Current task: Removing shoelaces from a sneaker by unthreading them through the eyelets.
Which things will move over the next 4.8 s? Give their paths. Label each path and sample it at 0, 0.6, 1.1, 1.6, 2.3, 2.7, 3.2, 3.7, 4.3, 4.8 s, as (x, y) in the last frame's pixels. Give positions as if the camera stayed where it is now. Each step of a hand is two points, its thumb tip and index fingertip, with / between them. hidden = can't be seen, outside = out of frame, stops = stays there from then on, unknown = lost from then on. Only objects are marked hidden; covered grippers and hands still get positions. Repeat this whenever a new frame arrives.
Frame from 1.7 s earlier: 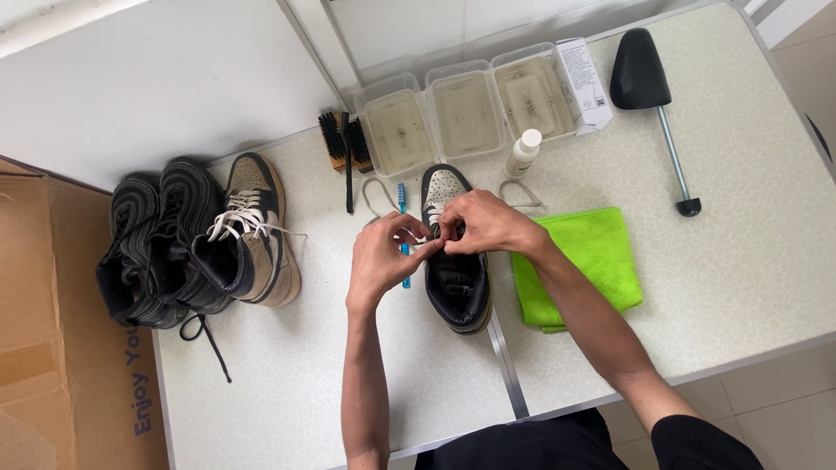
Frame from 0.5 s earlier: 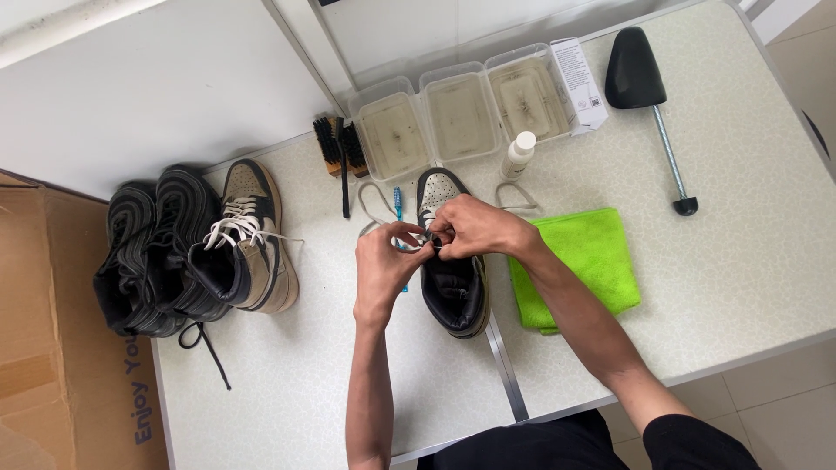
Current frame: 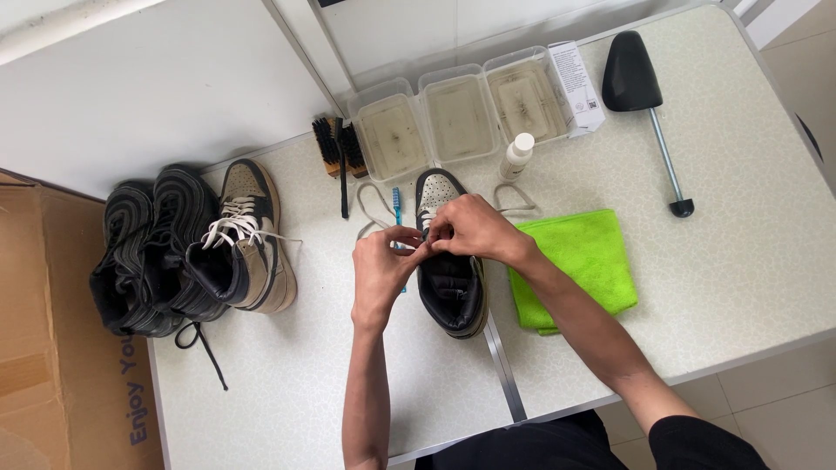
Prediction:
off-white shoelace: (427, 227) (428, 227) (428, 228) (433, 235) (446, 227) (448, 223) (436, 225) (440, 227) (434, 227) (445, 225)
left hand: (434, 246)/(424, 235) (429, 248)/(427, 235) (423, 250)/(430, 220) (420, 251)/(422, 220) (444, 242)/(445, 236) (451, 229)/(446, 233) (445, 228)/(423, 201) (442, 234)/(432, 236) (407, 206)/(411, 191) (448, 242)/(447, 239)
right hand: (432, 249)/(437, 246) (437, 251)/(441, 249) (438, 248)/(444, 244) (455, 251)/(467, 245) (463, 227)/(452, 241) (462, 242)/(461, 238) (461, 245)/(457, 239) stops

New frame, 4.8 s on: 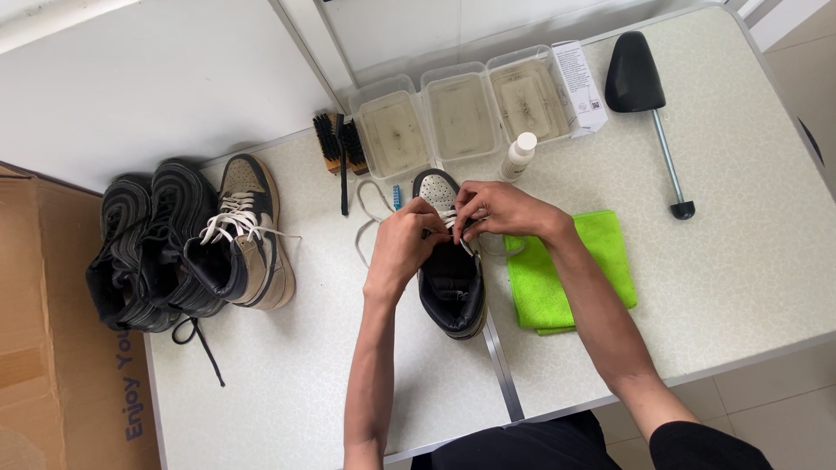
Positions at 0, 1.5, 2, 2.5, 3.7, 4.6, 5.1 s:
off-white shoelace: (445, 223) (406, 228) (446, 223) (424, 230) (378, 225) stops
left hand: (448, 240)/(447, 237) (345, 224)/(342, 230) (449, 246)/(450, 232) (396, 227)/(395, 228) (450, 238)/(459, 227) (435, 236)/(450, 225) (451, 256)/(448, 242)

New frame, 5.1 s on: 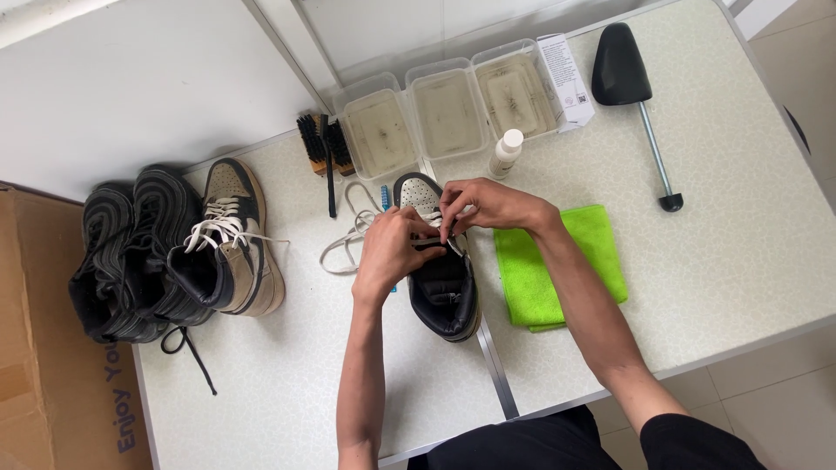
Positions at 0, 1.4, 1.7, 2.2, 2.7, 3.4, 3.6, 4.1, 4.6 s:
off-white shoelace: (361, 228) (363, 231) (362, 229) (360, 229) (360, 228) (414, 228) (396, 237) (403, 228) (423, 223)
left hand: (441, 255)/(438, 241) (442, 251)/(434, 247) (443, 250)/(434, 246) (442, 249)/(435, 248) (444, 243)/(439, 242) (402, 221)/(402, 226) (363, 219)/(335, 212) (413, 244)/(414, 206) (413, 243)/(415, 212)
right hand: (450, 235)/(443, 239) (447, 236)/(445, 240) (447, 238)/(447, 241) (447, 235)/(442, 240) (449, 235)/(441, 239) (446, 236)/(440, 237) (437, 213)/(432, 222) (417, 238)/(424, 234) (442, 202)/(448, 209)

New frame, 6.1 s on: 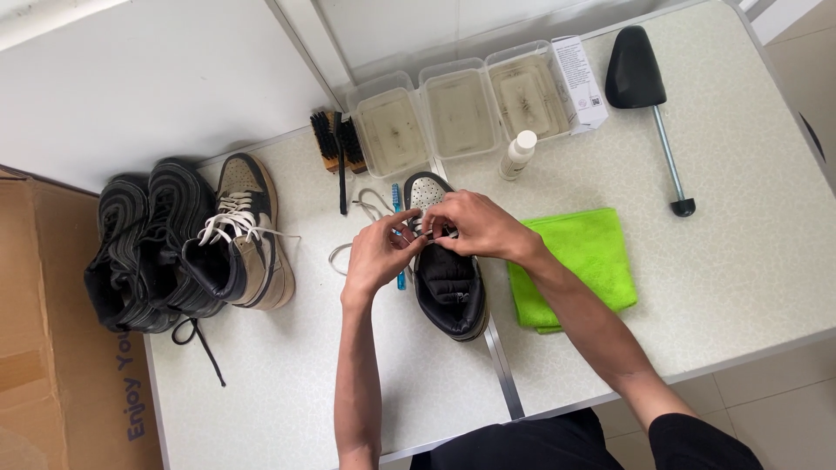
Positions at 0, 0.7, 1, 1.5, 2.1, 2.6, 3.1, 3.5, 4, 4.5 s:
off-white shoelace: (421, 232) (437, 225) (421, 233) (401, 237) (451, 227) (420, 232) (437, 227) (441, 228) (422, 234) (433, 229)
left hand: (426, 243)/(419, 215) (426, 238)/(420, 214) (403, 203)/(405, 195) (370, 216)/(375, 202) (428, 247)/(423, 225) (422, 237)/(396, 214) (423, 251)/(413, 213) (432, 248)/(415, 218) (426, 245)/(415, 216) (423, 246)/(411, 225)
right hand: (436, 242)/(437, 236) (488, 205)/(480, 199) (441, 241)/(443, 236) (432, 246)/(440, 240) (494, 199)/(504, 202) (432, 252)/(440, 242) (459, 217)/(459, 220) (459, 203)/(453, 201) (431, 247)/(432, 243) (459, 229)/(459, 229)

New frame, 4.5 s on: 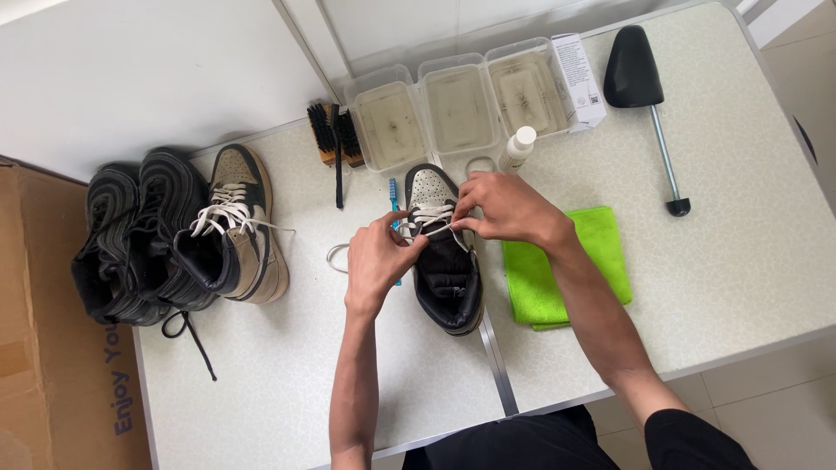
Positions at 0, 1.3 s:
off-white shoelace: (432, 225) (415, 231)
right hand: (458, 225)/(458, 225) (421, 243)/(424, 235)

